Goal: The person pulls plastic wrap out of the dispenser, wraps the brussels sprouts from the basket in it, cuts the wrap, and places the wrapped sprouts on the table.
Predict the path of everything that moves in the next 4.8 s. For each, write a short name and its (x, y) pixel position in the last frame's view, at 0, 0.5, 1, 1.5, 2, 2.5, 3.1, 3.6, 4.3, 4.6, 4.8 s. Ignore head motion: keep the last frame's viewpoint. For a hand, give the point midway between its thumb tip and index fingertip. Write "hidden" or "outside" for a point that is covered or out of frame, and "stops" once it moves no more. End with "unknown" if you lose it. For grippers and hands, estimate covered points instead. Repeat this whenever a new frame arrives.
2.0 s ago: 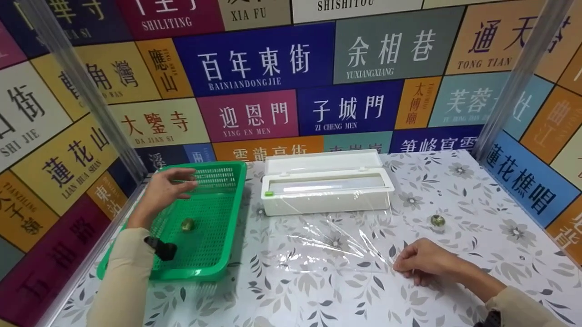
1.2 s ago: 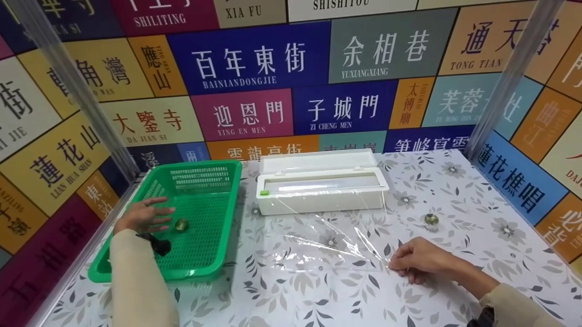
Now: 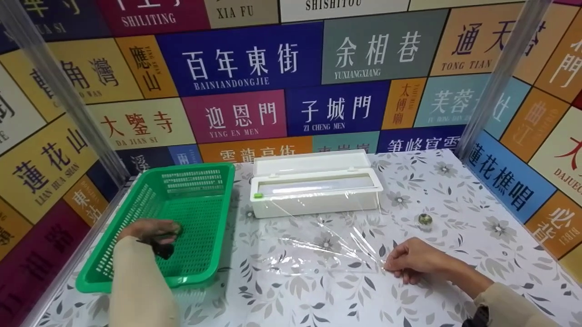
green brussels sprout: (177, 228) (180, 214) (179, 183) (197, 166) (234, 174) (280, 202) (314, 232) (325, 242) stops
left hand: (186, 223) (189, 206) (187, 178) (201, 158) (237, 168) (284, 195) (319, 225) (329, 236) stops

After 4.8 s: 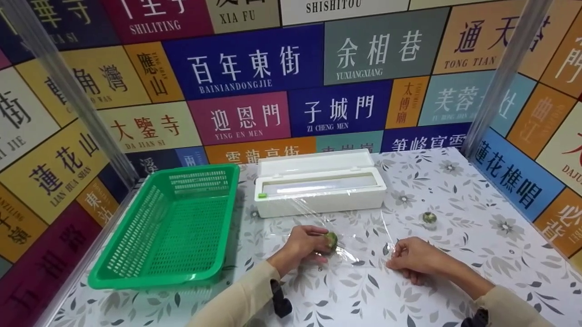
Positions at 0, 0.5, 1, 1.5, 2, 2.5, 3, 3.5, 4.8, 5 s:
left hand: (336, 233) (335, 233) (335, 234) (312, 257) (293, 263) (290, 242) (291, 228) (290, 220) (331, 232) (329, 231)
right hand: (396, 260) (397, 261) (398, 261) (399, 261) (398, 256) (393, 246) (389, 236) (390, 224) (336, 235) (337, 236)

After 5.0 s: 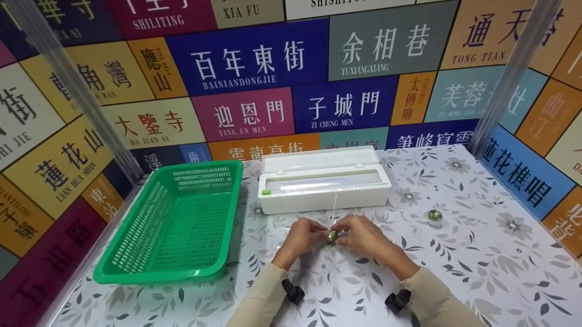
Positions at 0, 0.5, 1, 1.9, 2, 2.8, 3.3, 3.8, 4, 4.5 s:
green brussels sprout: (332, 235) (328, 230) (331, 224) (328, 217) stops
clear plastic wrap sheet: (331, 228) (328, 226) (331, 221) (328, 216) (329, 216) (326, 215) (331, 218) stops
left hand: (333, 229) (331, 226) (332, 221) (331, 216) (330, 215) (331, 211) (308, 198) (278, 203) (277, 198) (280, 184)
right hand: (341, 233) (338, 228) (339, 221) (337, 216) (338, 216) (338, 213) (340, 206) (326, 190) (315, 189) (294, 183)

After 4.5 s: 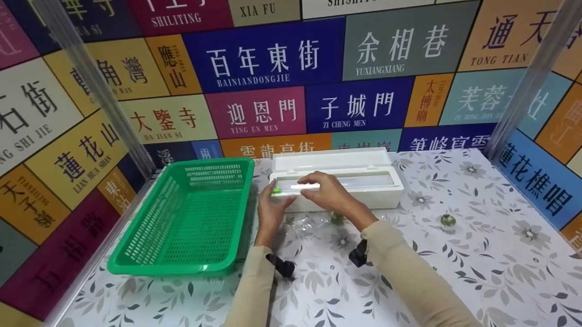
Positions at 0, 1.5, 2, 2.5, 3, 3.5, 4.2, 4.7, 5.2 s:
clear plastic wrap sheet: (320, 221) (320, 221) (320, 221) (320, 221) (320, 221) (320, 221) (320, 221) (320, 221) (337, 216)
green sliding cutter tab: (276, 191) (273, 192) (277, 191) (286, 190) (331, 189) (374, 186) (396, 184) hidden hidden
right hand: (305, 183) (281, 187) (285, 186) (295, 186) (340, 184) (383, 181) (406, 180) (389, 184) (390, 185)

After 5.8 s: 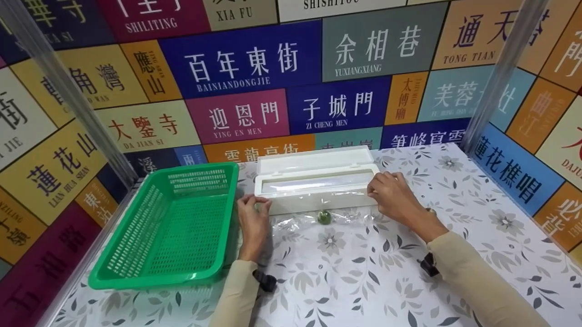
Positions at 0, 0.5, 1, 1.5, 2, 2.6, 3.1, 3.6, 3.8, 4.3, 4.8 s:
clear plastic wrap sheet: (322, 215) (324, 216) (327, 217) (329, 221) (331, 229) (334, 231) (327, 227) (325, 217) (323, 217) (325, 216) (330, 217)
left hand: (274, 198) (278, 194) (280, 198) (281, 221) (284, 238) (313, 217) (329, 214) (327, 215) (322, 215) stops
right hand: (376, 188) (377, 191) (377, 194) (378, 210) (379, 220) (357, 206) (333, 215) stops

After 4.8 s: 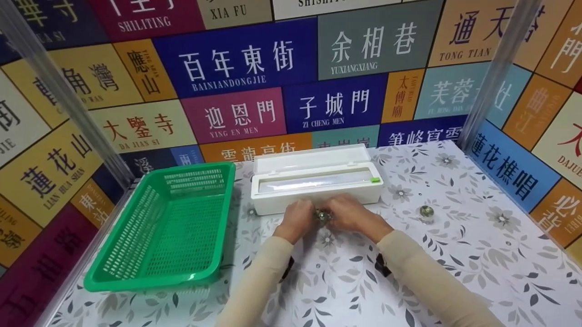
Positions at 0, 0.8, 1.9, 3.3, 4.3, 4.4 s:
green brussels sprout: (323, 216) (321, 220) (316, 235) (322, 250) stops
clear plastic wrap sheet: (323, 218) (321, 224) (326, 244) (314, 235) stops
left hand: (318, 211) (323, 220) (317, 225) (324, 239) (328, 232) (326, 230)
right hand: (329, 214) (328, 216) (330, 227) (332, 245) stops

